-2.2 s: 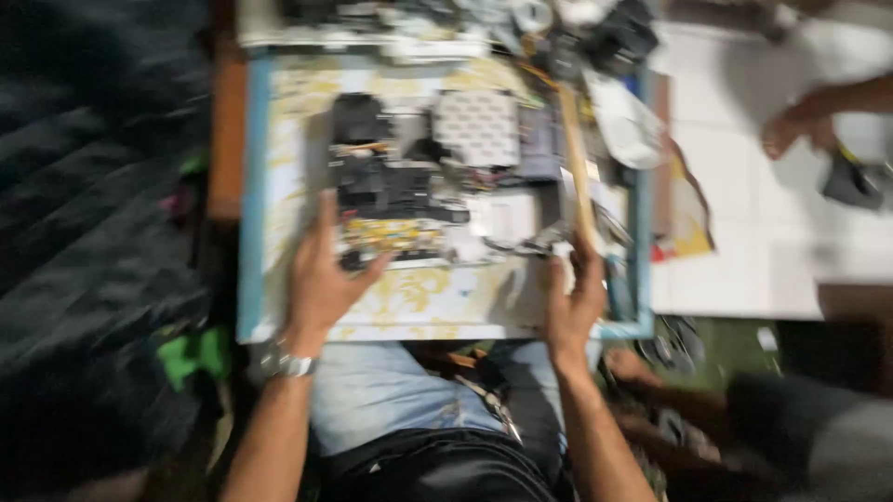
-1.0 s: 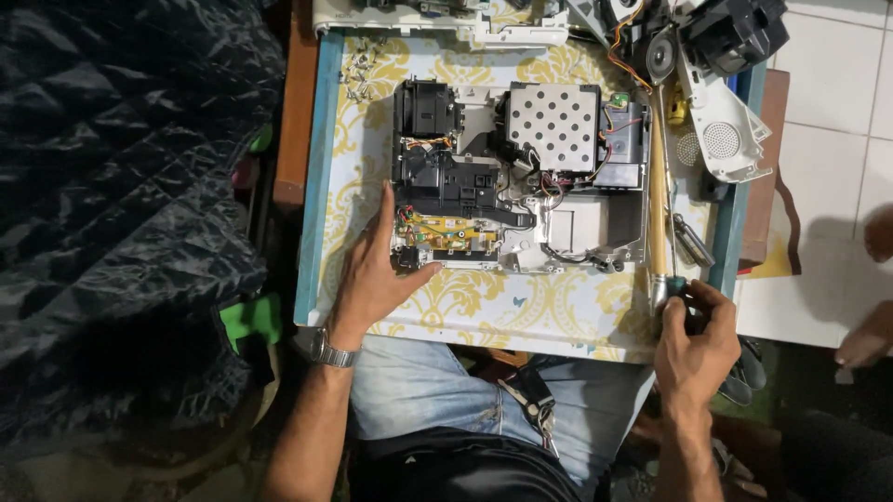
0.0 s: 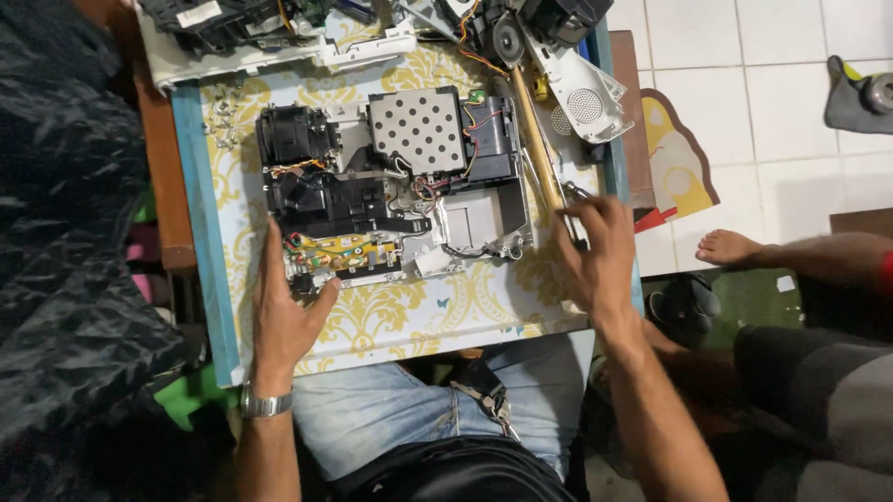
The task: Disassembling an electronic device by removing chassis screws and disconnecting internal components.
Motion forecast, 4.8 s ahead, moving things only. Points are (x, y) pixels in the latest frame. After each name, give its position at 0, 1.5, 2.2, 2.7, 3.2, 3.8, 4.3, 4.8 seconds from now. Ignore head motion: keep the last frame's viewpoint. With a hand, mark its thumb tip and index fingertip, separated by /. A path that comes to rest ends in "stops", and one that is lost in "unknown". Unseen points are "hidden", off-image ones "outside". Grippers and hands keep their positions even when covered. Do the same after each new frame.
teal-handled screwdriver: (575, 231) hidden (567, 251) stops
long black-handled screwdriver: hidden hidden (564, 173) (562, 151) (569, 176) (399, 190) (410, 186) (405, 204)
left hand: (338, 279)/(272, 220) (320, 292)/(287, 267) (293, 286)/(284, 263) (291, 293)/(285, 267) (302, 296)/(288, 263) (365, 233)/(376, 202) (366, 239)/(381, 209) (361, 244)/(385, 213)
right hand: (553, 217)/(559, 214) (544, 151)/(542, 140) (547, 145)/(556, 143) (557, 145)/(563, 148) (532, 184)/(568, 88) (463, 178)/(406, 182) (462, 178)/(415, 186) (470, 201)/(402, 194)

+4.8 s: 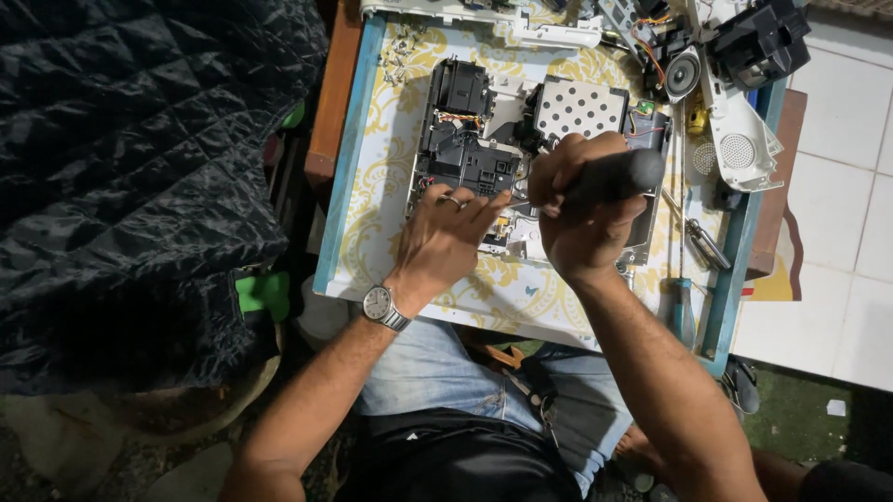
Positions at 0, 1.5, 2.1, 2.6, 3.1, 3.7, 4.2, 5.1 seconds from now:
long black-handled screwdriver: (575, 188) (530, 170) (524, 154) (531, 179) (566, 156) (594, 152) (614, 158) (774, 242)
small metal screw: hidden hidden hidden hidden hidden (496, 203) (496, 200) (407, 110)
left hand: (478, 218)/(509, 198) (497, 210)/(495, 213) (500, 206)/(496, 208) (512, 200)/(500, 209) (502, 197)/(513, 188) (487, 211)/(504, 195) (495, 215)/(498, 204) (411, 121)/(408, 105)
right hand: (651, 202)/(567, 180) (509, 181)/(509, 166) (508, 190)/(504, 180) (492, 207)/(502, 184) (525, 186)/(527, 158) (557, 179)/(559, 115) (569, 183)/(568, 124) (733, 241)/(757, 235)

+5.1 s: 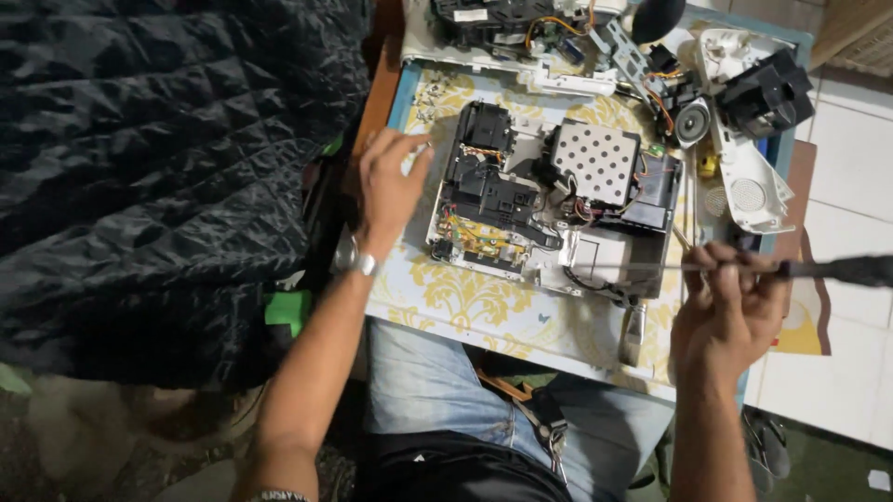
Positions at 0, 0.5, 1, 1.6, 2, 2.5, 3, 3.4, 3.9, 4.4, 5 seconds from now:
long black-handled screwdriver: (765, 268) (721, 327) (687, 326) (669, 320) (664, 319) (659, 313) (661, 316) (667, 312) (661, 311) (660, 315) (668, 314)
small metal screw: (427, 144) (412, 110) hidden hidden hidden hidden hidden hidden hidden hidden hidden
left hand: (430, 153)/(428, 139) (407, 117)/(408, 106) (412, 187)/(413, 170) (446, 227)/(436, 231) (428, 228)/(432, 216) (429, 229)/(429, 224) (433, 228)/(447, 215) (436, 229)/(444, 216) (445, 240)/(449, 239) (475, 257)/(472, 252) (497, 261)/(495, 256)
right hand: (726, 266)/(748, 261) (691, 327)/(711, 317) (665, 333)/(680, 322) (651, 328)/(663, 317) (642, 330)/(655, 318) (639, 326)/(653, 309) (632, 325)/(652, 312) (636, 327)/(660, 304) (634, 323)/(654, 300) stops

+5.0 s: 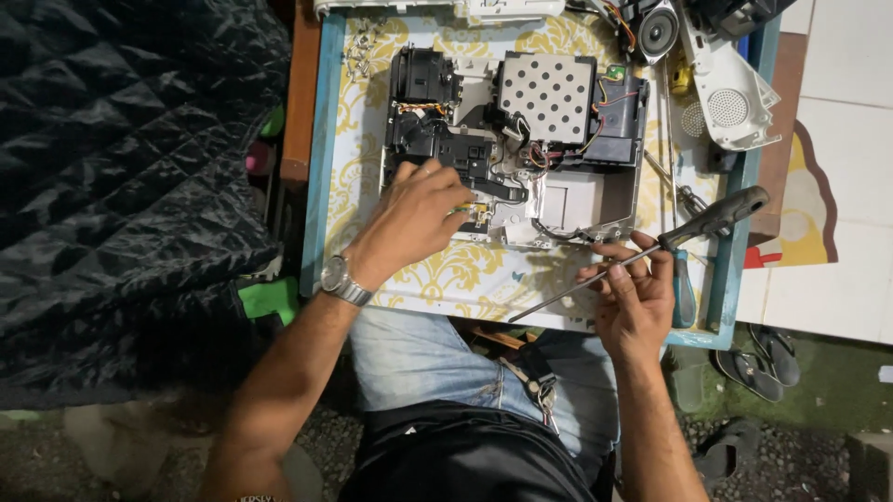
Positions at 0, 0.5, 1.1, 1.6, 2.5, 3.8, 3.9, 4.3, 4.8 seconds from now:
long black-handled screwdriver: (649, 251) (653, 254) (661, 243) (655, 244) (627, 209) stops
black power socket with wires: (397, 220) (397, 220) (397, 220) (397, 220) (397, 220) (414, 170) (412, 153) (371, 145) (365, 161)
left hand: (466, 215)/(463, 210) (373, 127)/(385, 120) (371, 173)/(401, 162) (415, 222)/(394, 199) (408, 215)/(379, 172) (374, 204)/(373, 180) (398, 201)/(371, 159) (378, 162)/(372, 142) (377, 175)/(365, 151)
right hand: (620, 267)/(641, 237) (621, 269)/(645, 238) (632, 258)/(656, 227) (657, 240)/(657, 251) (651, 219)/(668, 209) (421, 171)/(425, 183) (417, 154)/(429, 172) (430, 141)/(433, 147) (403, 206)/(416, 162)

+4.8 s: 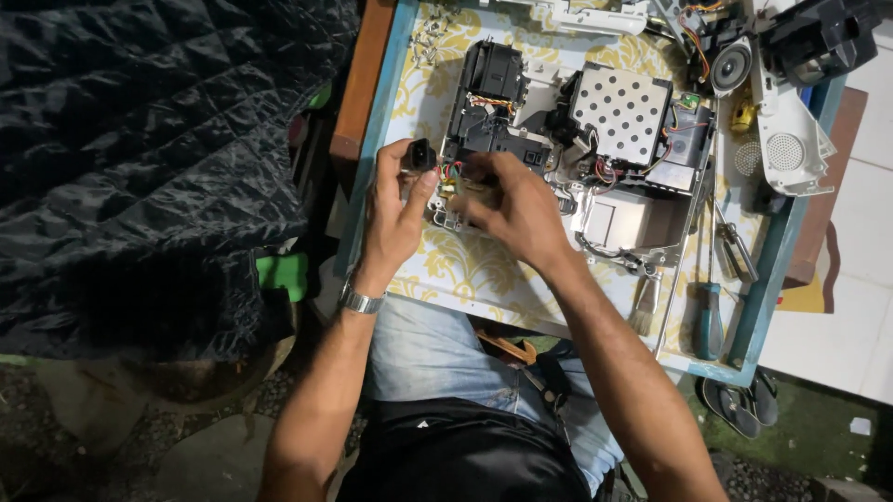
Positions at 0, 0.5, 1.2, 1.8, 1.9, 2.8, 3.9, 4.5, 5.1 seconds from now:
black power socket with wires: (420, 155) (404, 147) (472, 133) (521, 135) (521, 134) (520, 138) (491, 148) (502, 159) (504, 181)
left hand: (434, 173)/(423, 145) (416, 163)/(406, 145) (482, 159)/(465, 128) (464, 186)/(452, 182) (457, 180)/(449, 181) (456, 182)/(452, 180) (438, 187)/(439, 173) (440, 187)/(442, 174) (443, 178)/(448, 168)
right hand: (452, 207)/(471, 164) (452, 193)/(463, 174) (461, 179)/(478, 148) (489, 172)/(496, 173) (478, 170)/(490, 174) (473, 171)/(484, 165) (460, 184)/(465, 174) (464, 185)/(472, 172) (464, 190)/(461, 178)

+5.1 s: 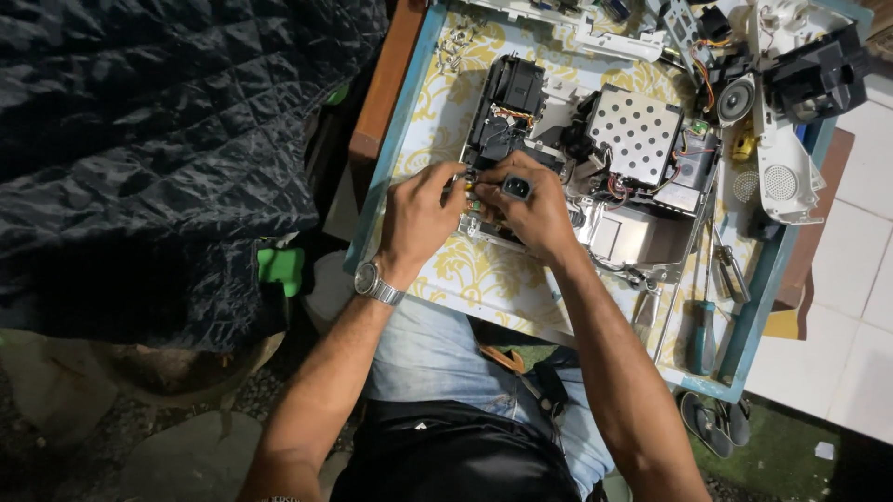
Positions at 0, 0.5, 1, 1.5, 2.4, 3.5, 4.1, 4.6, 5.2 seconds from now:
black power socket with wires: (516, 187) (518, 197) (507, 137) (447, 153) (439, 175) (434, 205) (457, 224) (466, 229) (465, 227)
small blue screwdriver: hidden hidden hidden (842, 143) (842, 143) hidden (524, 182) (521, 186) (517, 192)
left hand: (459, 179)/(465, 169) (460, 182)/(461, 175) (471, 206)/(483, 168) (479, 198)/(465, 181) (480, 205)/(473, 181) (464, 209)/(466, 198) (453, 214)/(477, 198) (452, 215)/(477, 201) (440, 224)/(476, 198)
right hand: (477, 192)/(475, 180) (480, 195)/(475, 178) (476, 200)/(494, 183) (606, 237)/(618, 220) (818, 177)/(816, 175) (871, 245)/(867, 233) (541, 177)/(544, 169) (535, 183)/(537, 175) (516, 193)/(519, 185)

